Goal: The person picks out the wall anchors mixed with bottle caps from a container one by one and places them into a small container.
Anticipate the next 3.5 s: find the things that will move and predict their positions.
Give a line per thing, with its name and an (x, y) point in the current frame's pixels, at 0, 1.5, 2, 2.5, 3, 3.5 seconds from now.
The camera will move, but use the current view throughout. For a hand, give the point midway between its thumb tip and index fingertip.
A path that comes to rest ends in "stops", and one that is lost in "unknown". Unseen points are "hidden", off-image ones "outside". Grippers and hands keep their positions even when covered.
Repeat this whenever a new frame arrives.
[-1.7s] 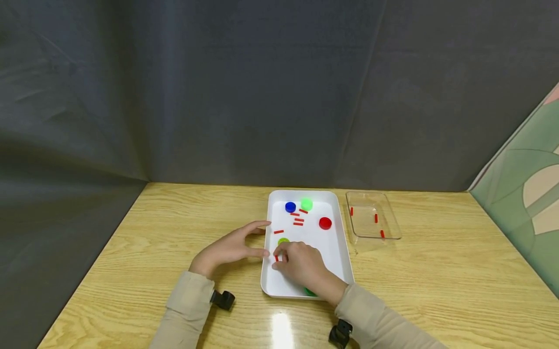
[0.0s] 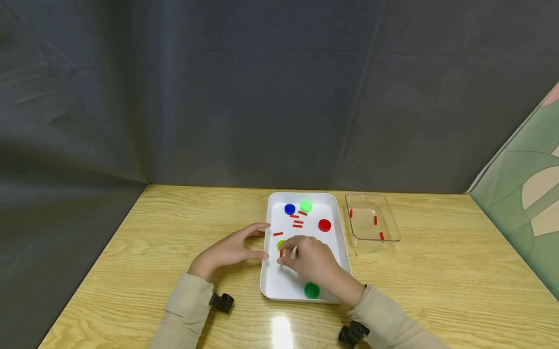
red wall anchor: (281, 254) (319, 221) (343, 205) (358, 202) (359, 208) (358, 211)
right hand: (286, 258) (325, 224) (349, 208) (362, 204) (364, 209) (363, 213)

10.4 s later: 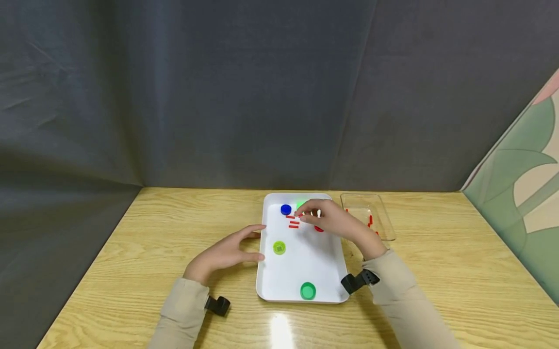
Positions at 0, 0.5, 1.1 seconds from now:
red wall anchor: (300, 214) (318, 211) (337, 205)
right hand: (304, 219) (323, 216) (341, 207)

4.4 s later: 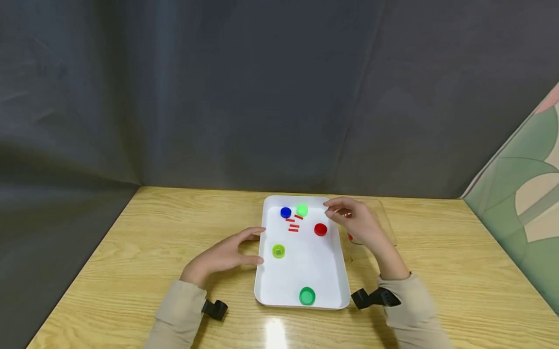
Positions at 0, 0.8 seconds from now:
right hand: (332, 210) (303, 216)

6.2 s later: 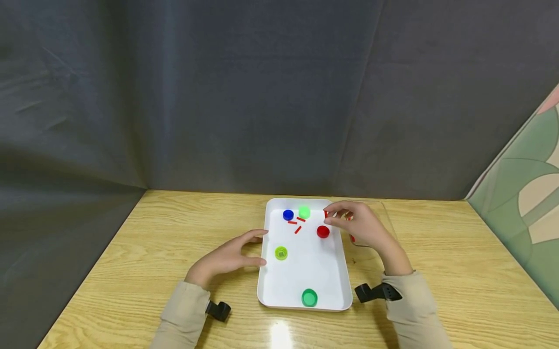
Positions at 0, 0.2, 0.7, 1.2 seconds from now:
red wall anchor: (326, 214) (331, 214) (342, 216) (352, 220)
right hand: (331, 219) (337, 219) (347, 220) (357, 222)

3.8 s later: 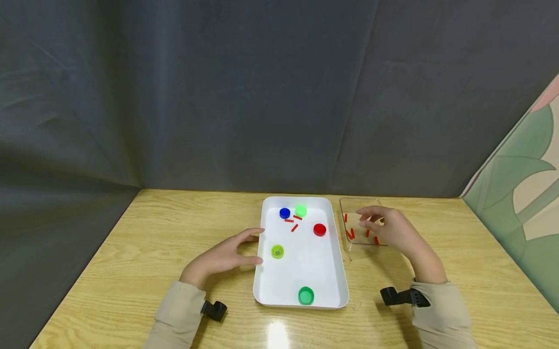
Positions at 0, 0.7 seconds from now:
right hand: (365, 219) (351, 220)

